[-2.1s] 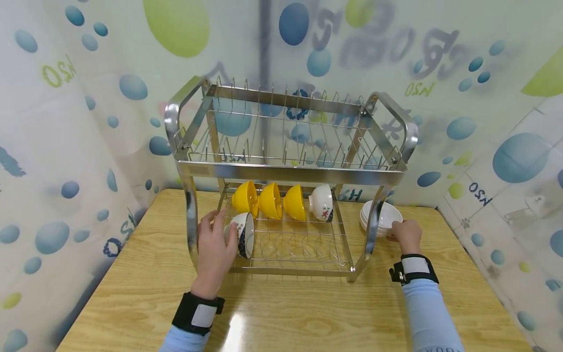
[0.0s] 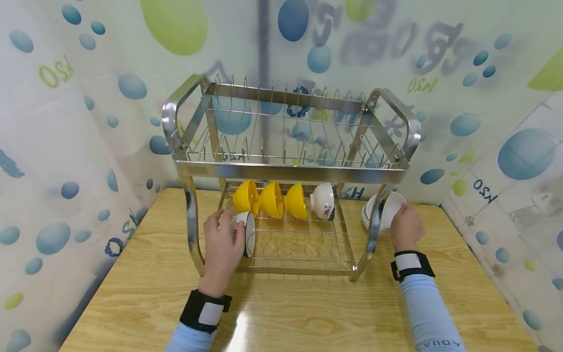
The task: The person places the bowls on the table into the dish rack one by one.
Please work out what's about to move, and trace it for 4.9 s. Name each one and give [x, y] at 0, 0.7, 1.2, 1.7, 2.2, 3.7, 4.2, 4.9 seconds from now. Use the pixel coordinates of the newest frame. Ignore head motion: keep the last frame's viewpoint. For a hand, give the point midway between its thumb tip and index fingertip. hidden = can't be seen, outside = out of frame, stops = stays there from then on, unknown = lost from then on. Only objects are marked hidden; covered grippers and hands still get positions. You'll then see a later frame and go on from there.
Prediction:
plain white bowl: [390, 210] [400, 210] [404, 220] [410, 230] [409, 247] [351, 256] [329, 255] [314, 252]
left hand: [233, 217] [236, 215] [238, 215] [244, 215] [252, 218] [274, 224] [282, 227] [294, 231]
right hand: [402, 206] [415, 205] [424, 216] [427, 225] [427, 236] [362, 239] [340, 239] [322, 235]

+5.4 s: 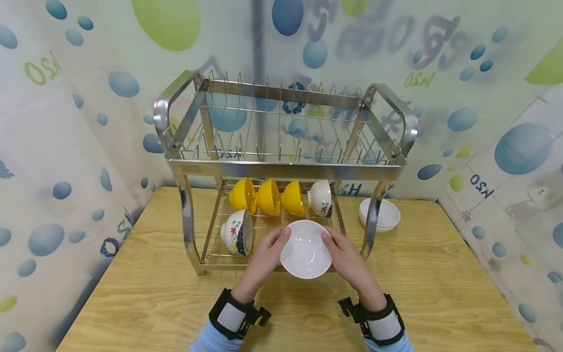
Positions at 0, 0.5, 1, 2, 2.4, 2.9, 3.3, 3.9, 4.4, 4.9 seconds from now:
plain white bowl: [306, 249] [308, 251] [305, 249] [298, 245] [297, 243] [294, 240] [287, 234] [270, 221] stops
left hand: [286, 227] [289, 231] [288, 232] [277, 229] [275, 227] [274, 224] [265, 218] [256, 209] [270, 216] [272, 221]
right hand: [314, 231] [315, 233] [314, 233] [341, 234] [357, 238] [370, 240] [360, 241] stops

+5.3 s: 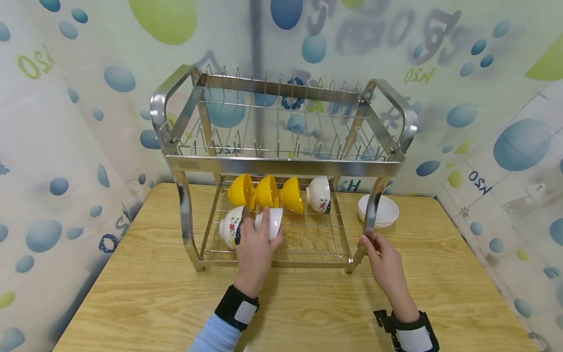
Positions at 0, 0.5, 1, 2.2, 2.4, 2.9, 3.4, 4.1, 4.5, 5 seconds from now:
left hand: [270, 219] [269, 221] [267, 222] [265, 225] [265, 224] [269, 225] [253, 223] [230, 223] [222, 224] [223, 224]
right hand: [356, 238] [356, 238] [357, 238] [358, 236] [365, 233] [378, 229] [390, 223] [398, 215] [392, 222] [391, 223]

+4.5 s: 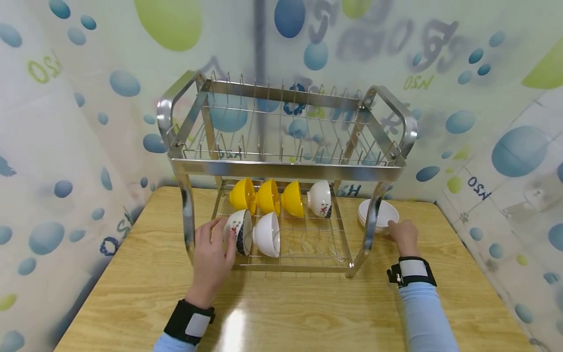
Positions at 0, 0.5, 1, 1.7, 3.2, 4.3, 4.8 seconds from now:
plain white bowl: [379, 213] [379, 214] [380, 215] [385, 211] [411, 232] [396, 247] [370, 248]
left hand: [224, 227] [225, 227] [227, 226] [227, 222] [242, 216] [268, 216] [270, 219]
right hand: [392, 226] [391, 227] [393, 223] [401, 207] [428, 227] [406, 230] [379, 232]

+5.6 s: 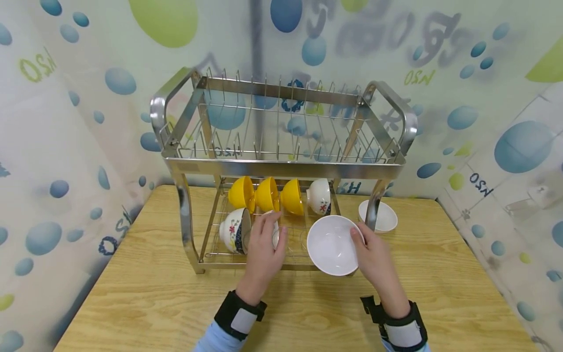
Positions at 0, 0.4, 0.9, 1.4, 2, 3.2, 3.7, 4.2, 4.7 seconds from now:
plain white bowl: [334, 245] [320, 247] [311, 248] [308, 248] [307, 251] [308, 246] [307, 244] [307, 243] [305, 239]
left hand: [280, 221] [284, 223] [285, 223] [287, 225] [289, 228] [286, 226] [283, 225] [286, 223] [288, 221]
right hand: [347, 227] [331, 228] [318, 228] [315, 228] [315, 230] [332, 229] [358, 235] [365, 233] [360, 236]

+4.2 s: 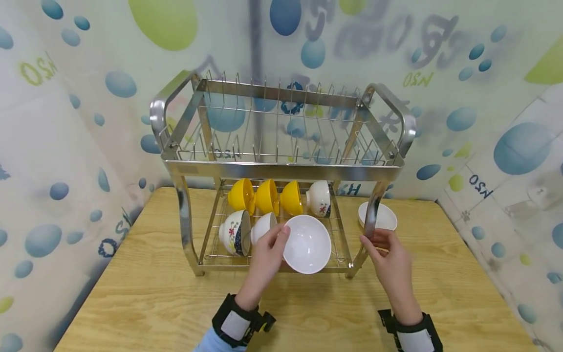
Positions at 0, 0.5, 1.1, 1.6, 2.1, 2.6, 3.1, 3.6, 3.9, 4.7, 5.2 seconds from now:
plain white bowl: [306, 244] [304, 241] [303, 233] [300, 227] [299, 227] [298, 229] [296, 229] [295, 231] stops
left hand: [285, 225] [288, 223] [299, 222] [305, 221] [304, 221] [303, 222] [299, 222] [297, 223] [296, 223] [295, 222] [299, 225]
right hand: [364, 235] [359, 238] [359, 238] [359, 238] [359, 238] [359, 238] [359, 238] [359, 238] [359, 238] [362, 234] [379, 230]

